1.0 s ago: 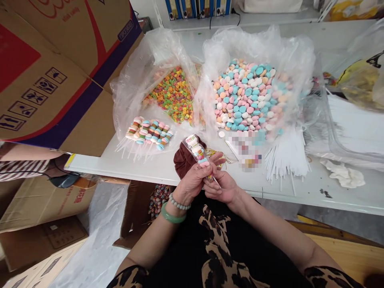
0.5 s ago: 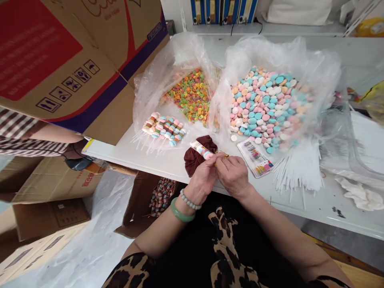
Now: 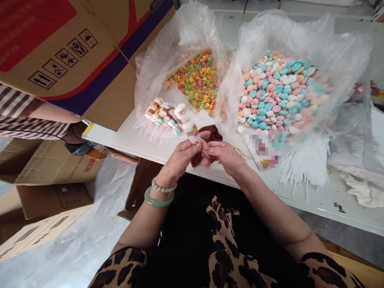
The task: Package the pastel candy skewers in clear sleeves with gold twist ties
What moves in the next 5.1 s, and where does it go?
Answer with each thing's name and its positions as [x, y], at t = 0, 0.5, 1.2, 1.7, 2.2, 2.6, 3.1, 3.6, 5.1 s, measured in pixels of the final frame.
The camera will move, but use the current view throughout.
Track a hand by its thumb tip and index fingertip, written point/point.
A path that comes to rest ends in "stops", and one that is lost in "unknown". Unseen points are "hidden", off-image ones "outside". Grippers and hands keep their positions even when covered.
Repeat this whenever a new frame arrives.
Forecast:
pastel candy skewer in clear sleeve: [190, 128] [202, 141] [210, 143] [218, 144] [225, 186] [211, 140] [194, 172] [165, 187] hidden
left hand: [202, 142]/[202, 147] [194, 152]/[193, 158] [206, 153]/[202, 161] [213, 152]/[209, 160] [214, 177]/[208, 182] [209, 150]/[209, 159] [199, 157]/[205, 166] [167, 186]/[167, 188] [169, 148]/[169, 148]
right hand: [204, 144]/[206, 150] [200, 144]/[199, 148] [211, 155]/[209, 159] [211, 155]/[214, 157] [210, 182]/[210, 181] [214, 149]/[215, 159] [204, 159]/[207, 163] [211, 172]/[206, 173] [182, 145]/[178, 143]

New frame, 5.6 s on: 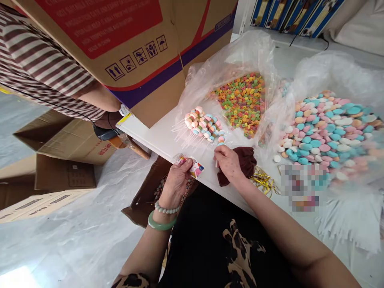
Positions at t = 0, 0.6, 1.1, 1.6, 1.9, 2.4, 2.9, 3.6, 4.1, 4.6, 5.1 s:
pastel candy skewer: [218, 142] [245, 160] [258, 159] [249, 163] [254, 162] [251, 161] [245, 171] [239, 173] [237, 173] [234, 172] [237, 168]
clear printed sleeve: [190, 165] [228, 165] [242, 163] [238, 167] [240, 171] [239, 168] [212, 145] [218, 149] [216, 149] [222, 153] [224, 155]
left hand: [194, 159]/[191, 160] [246, 169]/[239, 168] [261, 174]/[252, 174] [243, 159]/[232, 163] [232, 152]/[226, 163] [242, 164]/[233, 169] [208, 142]/[209, 149] [217, 146]/[214, 147] [217, 148]/[214, 153] [229, 157]/[226, 157] [234, 161]/[228, 158]
right hand: [216, 154]/[215, 155] [247, 179]/[248, 180] [261, 183]/[259, 186] [255, 184]/[256, 188] [255, 183]/[255, 186] [256, 181]/[255, 185] [263, 190]/[262, 193] [257, 190]/[255, 194] [255, 189]/[252, 194] [251, 189]/[251, 193] [254, 184]/[250, 188]

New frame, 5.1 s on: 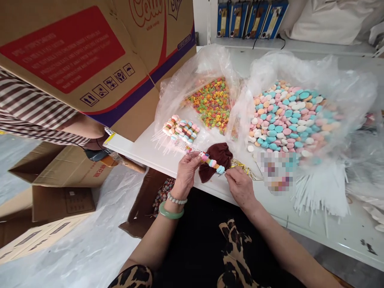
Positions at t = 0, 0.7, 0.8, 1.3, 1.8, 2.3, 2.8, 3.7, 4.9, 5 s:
left hand: [203, 157]/[199, 155] [206, 157]/[206, 160] [206, 156]/[207, 160] [203, 157]/[205, 158] [194, 150]/[199, 151] [204, 154]/[204, 155] [205, 156]/[206, 156] [207, 151]/[212, 161] [202, 156]/[200, 156] [200, 157]/[198, 156]
right hand: [227, 174]/[225, 179] [228, 174]/[223, 178] [226, 173]/[222, 179] [221, 181]/[223, 177] [223, 176]/[224, 179] [224, 174]/[224, 178] [221, 175]/[224, 177] [227, 174]/[222, 179] stops

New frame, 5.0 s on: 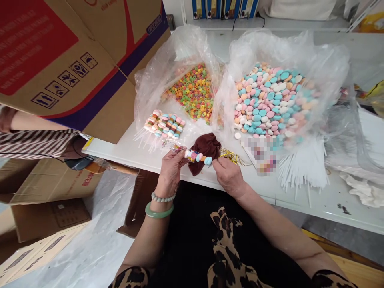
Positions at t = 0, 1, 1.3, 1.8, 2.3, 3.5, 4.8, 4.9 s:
pastel candy skewer: [199, 157] [198, 156] [200, 154] [204, 149] [201, 153] [202, 152] [200, 155] [200, 155]
clear printed sleeve: [185, 152] [189, 148] [191, 146] [198, 142] [194, 148] [198, 149] [194, 151] [194, 152]
left hand: [186, 150]/[184, 150] [195, 149]/[195, 146] [199, 152]/[200, 150] [209, 160]/[211, 159] [201, 150]/[204, 148] [206, 152]/[206, 150] [199, 148]/[197, 148] [197, 148]/[195, 149]
right hand: [218, 163]/[213, 166] [209, 168]/[211, 170] [211, 165]/[214, 166] [216, 161]/[215, 166] [213, 164]/[213, 168] stops

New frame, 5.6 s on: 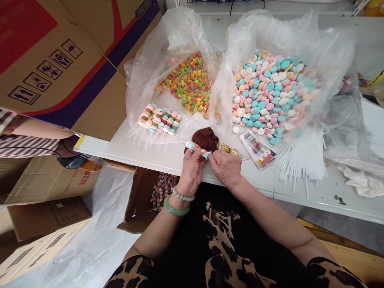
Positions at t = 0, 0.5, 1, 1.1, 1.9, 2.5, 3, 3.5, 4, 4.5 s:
pastel candy skewer: [199, 151] [202, 144] [200, 148] [200, 148] [195, 148] [195, 145] [183, 144] [186, 146] [182, 147] [183, 152]
clear printed sleeve: [194, 149] [200, 143] [198, 146] [198, 147] [195, 148] [195, 145] [186, 146] [186, 146] [184, 148] [184, 153]
left hand: [202, 147]/[198, 148] [210, 157]/[207, 157] [205, 158]/[206, 164] [208, 161]/[207, 167] [204, 165]/[206, 170] [201, 161]/[203, 164] [201, 153]/[200, 152] [204, 154]/[209, 157] [198, 149]/[208, 151] [202, 154]/[208, 152]
right hand: [209, 155]/[213, 161] [213, 152]/[217, 159] [212, 155]/[215, 162] [211, 156]/[215, 163] [209, 158]/[209, 163] [212, 156]/[206, 157] [204, 161]/[204, 158] [201, 163]/[207, 169] [203, 164]/[202, 165] [201, 160]/[202, 165]

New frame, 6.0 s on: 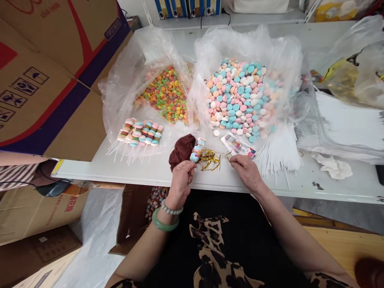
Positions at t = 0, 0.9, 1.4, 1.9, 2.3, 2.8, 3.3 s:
pastel candy skewer: [197, 150] [208, 154] [203, 217] [200, 164] [177, 194] hidden hidden
clear printed sleeve: [197, 150] [208, 154] [203, 217] [200, 164] [177, 194] hidden hidden
gold twist tie: [228, 158] [198, 162] [191, 158] [182, 152] [184, 190] hidden hidden
left hand: [195, 162]/[194, 167] [205, 163]/[201, 171] [194, 195]/[185, 198] unknown
right hand: [232, 163]/[228, 164] [206, 166]/[207, 166] [196, 198]/[197, 199] [186, 152]/[184, 164] [182, 186]/[186, 194] [232, 148]/[231, 146] [219, 156]/[218, 158]

